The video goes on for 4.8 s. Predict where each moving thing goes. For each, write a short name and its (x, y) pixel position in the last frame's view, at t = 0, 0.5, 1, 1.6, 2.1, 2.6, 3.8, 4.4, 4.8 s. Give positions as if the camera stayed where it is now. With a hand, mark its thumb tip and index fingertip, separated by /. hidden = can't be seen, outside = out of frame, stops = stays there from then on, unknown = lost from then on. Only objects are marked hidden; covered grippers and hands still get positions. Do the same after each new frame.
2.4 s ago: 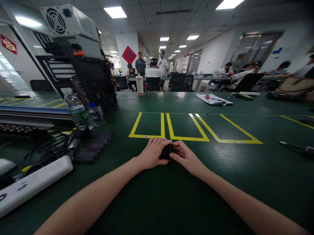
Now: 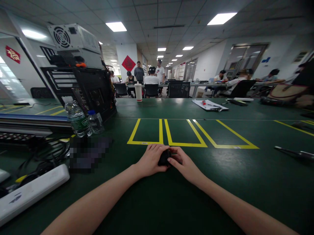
right hand: (170, 160)/(168, 152) (169, 160)/(168, 155) (167, 165)/(166, 157) (166, 166)/(164, 156) (166, 164)/(164, 155) (167, 164)/(165, 154) (167, 163)/(165, 157) (167, 165)/(164, 157) (167, 162)/(165, 158)

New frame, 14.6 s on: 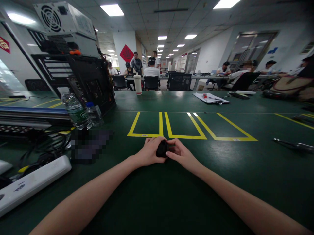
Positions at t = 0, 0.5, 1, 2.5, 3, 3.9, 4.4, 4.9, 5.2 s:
black computer mouse: (162, 149) (162, 148) (162, 148) (162, 148) (162, 149) (104, 210) outside (140, 156) (163, 149)
left hand: (166, 160)/(168, 142) (167, 159)/(168, 142) (167, 159)/(168, 141) (168, 159)/(167, 145) (168, 158)/(166, 145) (106, 227)/(118, 191) outside/(49, 214) (149, 167)/(145, 149) (170, 159)/(169, 139)
right hand: (168, 153)/(166, 146) (168, 152)/(166, 144) (168, 151)/(166, 144) (169, 152)/(166, 148) (176, 150)/(176, 141) (111, 231)/(117, 192) outside/(36, 227) (145, 160)/(142, 151) (168, 151)/(166, 143)

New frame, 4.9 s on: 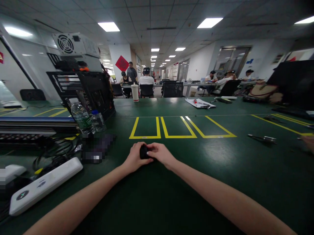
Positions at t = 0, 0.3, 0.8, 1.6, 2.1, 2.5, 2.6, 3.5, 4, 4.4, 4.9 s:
black computer mouse: (144, 152) (161, 146) stops
left hand: (151, 160)/(147, 146) (167, 153)/(166, 137) (166, 154)/(164, 136) (166, 157)/(162, 135) (165, 157)/(163, 139) stops
right hand: (148, 154)/(145, 148) (165, 147)/(163, 140) (165, 149)/(162, 140) stops

